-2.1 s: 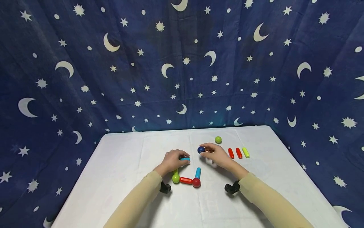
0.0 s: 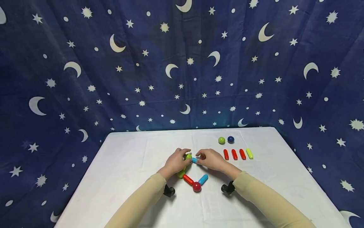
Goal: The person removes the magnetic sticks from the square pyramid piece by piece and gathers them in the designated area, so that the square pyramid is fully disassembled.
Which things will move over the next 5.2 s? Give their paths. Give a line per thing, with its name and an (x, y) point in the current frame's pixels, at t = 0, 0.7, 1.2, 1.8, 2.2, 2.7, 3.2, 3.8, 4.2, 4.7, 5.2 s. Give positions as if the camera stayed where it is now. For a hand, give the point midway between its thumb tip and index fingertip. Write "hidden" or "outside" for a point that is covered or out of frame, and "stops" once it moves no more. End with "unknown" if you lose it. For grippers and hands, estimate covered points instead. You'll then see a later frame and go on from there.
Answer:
light blue magnetic stick: (195, 160) (196, 160) (221, 148) (257, 152) stops
green magnetic ball: (188, 157) (189, 157) (188, 157) (189, 158) (189, 157) (189, 157) (197, 162) (198, 162) (198, 163) (230, 138) (240, 139)
green magnetic ball: (181, 174) (181, 174) (180, 175) (181, 175) (181, 175) (180, 174) hidden hidden hidden hidden (178, 166)
red magnetic stick: (188, 180) (188, 179) (188, 180) (188, 180) (189, 180) (187, 180) (181, 178) stops
red magnetic ball: (197, 187) (197, 186) (197, 187) (197, 187) (197, 187) (195, 187) (181, 188) stops
light blue magnetic stick: (203, 179) (203, 179) (203, 179) (203, 179) (203, 179) (202, 180) (192, 188) stops
left hand: (192, 157) (191, 157) (192, 157) (190, 160) (189, 160) (188, 160) (194, 165) (192, 165) (192, 166) (192, 167) (184, 167)
right hand: (198, 160) (196, 162) (222, 147) (260, 152) (261, 154) (263, 148) (218, 151) (198, 163) (198, 164) (231, 138) (243, 139)

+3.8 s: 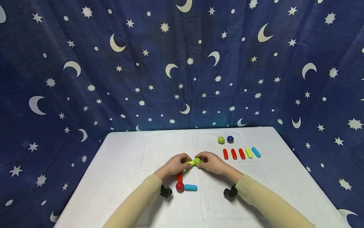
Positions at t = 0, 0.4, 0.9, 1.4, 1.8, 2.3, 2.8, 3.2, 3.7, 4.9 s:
green magnetic ball: (197, 161) (198, 162) (230, 137) (239, 139) stops
yellow-green magnetic stick: (190, 163) (190, 163) (189, 164) (188, 165) (189, 165) (193, 164) (197, 163) (197, 163) (200, 162) (263, 150)
green magnetic ball: hidden hidden hidden (178, 165) (179, 166) (184, 162) (189, 161) stops
red magnetic stick: (180, 177) (180, 177) (180, 178) (179, 176) (179, 176) (181, 173) (185, 170) stops
red magnetic ball: (180, 187) (179, 186) (179, 186) (179, 187) (179, 186) (178, 181) (180, 178) stops
left hand: (192, 165) (192, 166) (192, 166) (184, 166) (183, 166) (187, 164) (192, 161) stops
right hand: (197, 163) (198, 163) (230, 138) (243, 139) (242, 139) (242, 132) (201, 163) (198, 165) (201, 163) (267, 151)

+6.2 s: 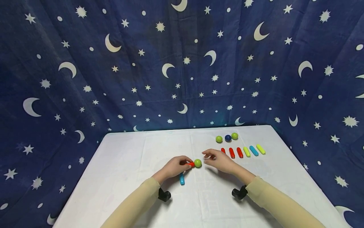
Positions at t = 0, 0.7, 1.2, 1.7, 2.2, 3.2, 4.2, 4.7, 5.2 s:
green magnetic ball: (198, 163) (197, 163) (200, 161) (240, 135) (245, 135) hidden (244, 136) stops
red magnetic stick: (191, 165) (190, 165) (189, 165) (188, 165) (188, 166) (192, 167) (192, 165) (200, 158) (264, 142)
right hand: (205, 157) (197, 164) (201, 162) (241, 135) (249, 136) (243, 128) (193, 168) (203, 160) (265, 143)

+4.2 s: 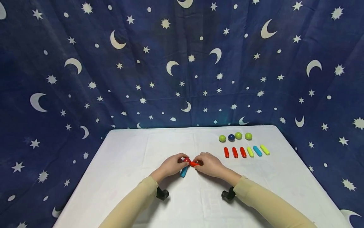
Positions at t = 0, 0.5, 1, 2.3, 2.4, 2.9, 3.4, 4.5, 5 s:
red magnetic stick: (195, 164) (203, 157) (268, 142) hidden hidden (273, 149) stops
red magnetic ball: (187, 161) (188, 161) (188, 162) (190, 162) (192, 163) (194, 163) (194, 162) (240, 133) (259, 134)
right hand: (196, 167) (206, 159) (269, 144) (267, 137) (255, 136) (198, 162) (194, 164) (241, 133) (262, 134)

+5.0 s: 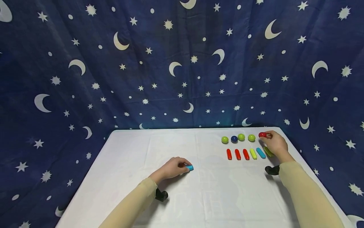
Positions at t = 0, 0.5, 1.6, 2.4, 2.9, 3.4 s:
light blue magnetic stick: (190, 168) (190, 168) (190, 168) (195, 166) (212, 158) hidden
left hand: (191, 169) (191, 169) (191, 169) (196, 167) (211, 161) unknown
right hand: (266, 136) (266, 138) (267, 138) (258, 138) (236, 166) unknown

